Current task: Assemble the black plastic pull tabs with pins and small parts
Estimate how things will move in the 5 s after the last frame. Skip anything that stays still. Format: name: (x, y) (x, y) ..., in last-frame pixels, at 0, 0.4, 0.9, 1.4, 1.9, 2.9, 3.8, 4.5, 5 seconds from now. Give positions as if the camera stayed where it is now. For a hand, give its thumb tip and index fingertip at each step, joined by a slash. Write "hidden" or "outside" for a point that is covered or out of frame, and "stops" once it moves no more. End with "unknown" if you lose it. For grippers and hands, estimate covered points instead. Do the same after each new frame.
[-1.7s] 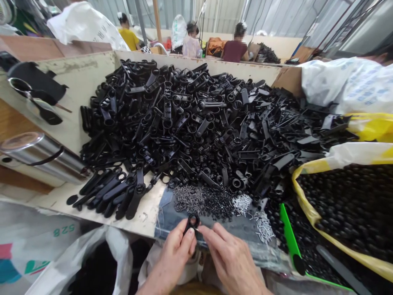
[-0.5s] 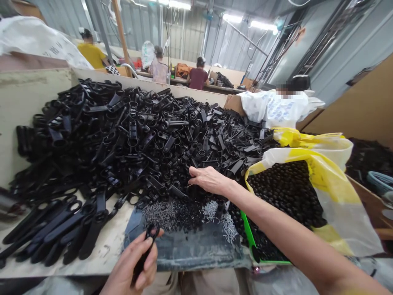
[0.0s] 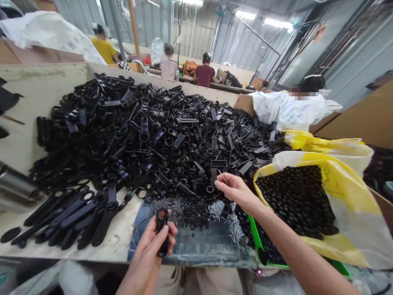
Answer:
black plastic ring-ended tab: (162, 232) (169, 231) (170, 231) (177, 240) (181, 240) hidden hidden hidden hidden
black plastic tab lever: (214, 177) (174, 244) (173, 239) (178, 244) (180, 243) hidden hidden hidden hidden
black plastic ring-ended tab: hidden hidden hidden hidden hidden hidden (186, 189) (187, 189) (183, 219)
thin metal pin tool: (222, 176) (191, 242) (191, 234) (195, 235) (199, 235) hidden hidden hidden (209, 214)
left hand: (170, 222)/(170, 214) (170, 240)/(172, 217) (172, 234)/(172, 222) (173, 243)/(173, 232) (177, 252)/(180, 242) (86, 221)/(80, 198) (165, 262)/(177, 236) (170, 261)/(184, 240) (148, 207)/(161, 201)
right hand: (215, 180)/(216, 187) (176, 253)/(183, 259) (178, 245)/(178, 257) (180, 238)/(181, 235) (181, 238)/(189, 256) (173, 266)/(149, 247) (202, 276)/(180, 247) (203, 198)/(197, 194) (195, 213)/(196, 214)

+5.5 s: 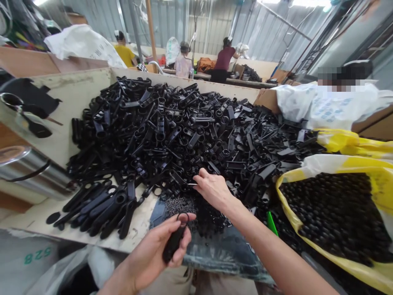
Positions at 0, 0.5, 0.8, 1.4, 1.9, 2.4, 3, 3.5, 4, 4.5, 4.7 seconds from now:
black plastic ring-ended tab: (174, 240) (182, 252) (185, 259) (191, 293) (184, 272) (181, 275) outside (182, 237) (181, 234) (171, 244) (170, 246)
black plastic tab piece: hidden (193, 232) (192, 244) (188, 258) (186, 269) (185, 265) (182, 275) (184, 234) (183, 232) (173, 237) (172, 239)
thin metal pin tool: (192, 184) hidden hidden hidden (232, 269) (217, 262) (214, 268) (233, 258) (215, 249) (207, 251) (204, 254)
left hand: (183, 219)/(193, 218) (189, 236)/(193, 236) (189, 272)/(192, 269) outside (190, 275)/(196, 264) (197, 287)/(193, 266) (192, 292)/(195, 284) (183, 239)/(183, 240) (176, 238)/(180, 237) (188, 241)/(183, 247) (188, 244)/(182, 249)
right hand: (196, 184)/(194, 181) (197, 240)/(191, 226) (201, 253)/(192, 239) outside/(195, 288) (209, 271)/(197, 262) (192, 263)/(188, 268) (188, 280)/(182, 267) (223, 253)/(219, 258) (212, 243)/(207, 247) (195, 246)/(191, 252) (193, 250)/(188, 255)

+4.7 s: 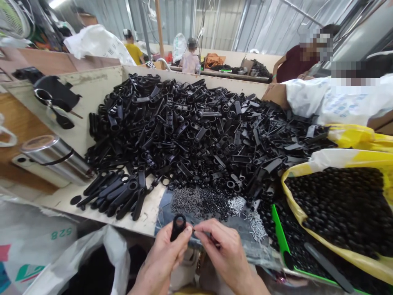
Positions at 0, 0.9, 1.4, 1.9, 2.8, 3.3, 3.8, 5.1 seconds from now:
black plastic ring-ended tab: (178, 227) (186, 236) (189, 233) (193, 240) (192, 231) (185, 227) (187, 226) (188, 223)
black plastic tab piece: (180, 221) (187, 230) (190, 227) (196, 229) (196, 224) (189, 221) stops
thin metal pin tool: (209, 235) (227, 244) (232, 248) (233, 250) (205, 243) (193, 239) (194, 230) (194, 228)
left hand: (194, 225)/(189, 231) (200, 233)/(190, 243) (204, 232)/(196, 239) (207, 235)/(191, 245) (197, 239)/(193, 224) (189, 229)/(191, 225) (188, 230)/(188, 221) (190, 225)/(191, 221)
right hand: (199, 231)/(195, 235) (202, 238)/(199, 240) (206, 240)/(201, 241) (211, 239)/(207, 239) (201, 231)/(197, 234) (198, 244)/(189, 227) (205, 235)/(193, 231) (207, 235)/(196, 226)

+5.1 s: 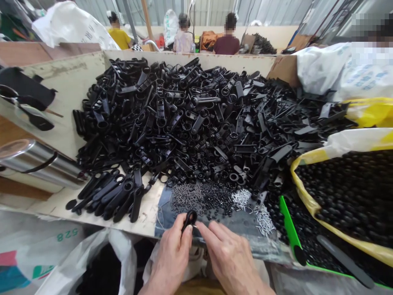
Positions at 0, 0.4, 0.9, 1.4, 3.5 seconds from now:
black plastic ring-ended tab: (189, 222) (188, 224) (186, 223) hidden (186, 231)
right hand: (210, 234)/(197, 224) (208, 235)/(197, 230) (207, 232)/(197, 230) (205, 231)/(194, 227) (199, 244)/(192, 242)

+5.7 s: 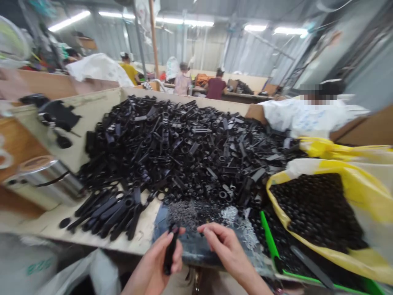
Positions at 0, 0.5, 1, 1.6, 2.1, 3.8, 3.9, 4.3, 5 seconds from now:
black plastic ring-ended tab: (171, 249) (173, 239) (174, 229) (187, 225) (188, 229) (197, 239) (191, 243) (159, 228) (94, 204)
black plastic tab piece: (174, 233) (174, 223) (174, 215) (183, 214) (185, 216) (200, 234) (194, 236) (161, 222) hidden
black plastic tab lever: hidden hidden (216, 194) (194, 225) (193, 231) (196, 241) (190, 245) (158, 231) hidden
thin metal pin tool: hidden (210, 183) hidden hidden hidden hidden hidden hidden (158, 155)
right hand: (203, 226)/(196, 232) (216, 185)/(213, 187) (213, 189)/(206, 185) (203, 234)/(195, 221) (202, 247)/(194, 235) (192, 239)/(193, 243) (190, 240)/(190, 243) (149, 230)/(154, 237) (156, 162)/(158, 169)

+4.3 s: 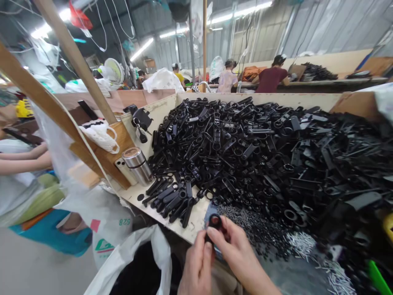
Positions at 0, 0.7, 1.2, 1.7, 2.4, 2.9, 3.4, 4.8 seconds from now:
black plastic ring-ended tab: (213, 227) (162, 188) hidden hidden hidden hidden hidden hidden
black plastic ring-ended tab: hidden hidden (250, 234) (232, 235) (243, 257) (246, 265) (249, 268) (258, 281)
black plastic tab piece: hidden hidden hidden (260, 196) (254, 253) (257, 262) (258, 266) (270, 283)
thin metal pin tool: hidden (211, 153) (232, 170) (254, 189) hidden hidden hidden hidden
left hand: (205, 243)/(206, 230) (168, 187)/(167, 179) (251, 239)/(252, 221) (237, 220)/(245, 219) (257, 268)/(256, 247) (256, 276)/(259, 256) (249, 280)/(252, 256) (269, 274)/(270, 277)
right hand: (207, 226)/(210, 234) (209, 161)/(211, 167) (257, 215)/(257, 230) (255, 195)/(253, 196) (262, 261)/(252, 244) (265, 269)/(254, 251) (268, 276)/(259, 258) (268, 294)/(263, 255)

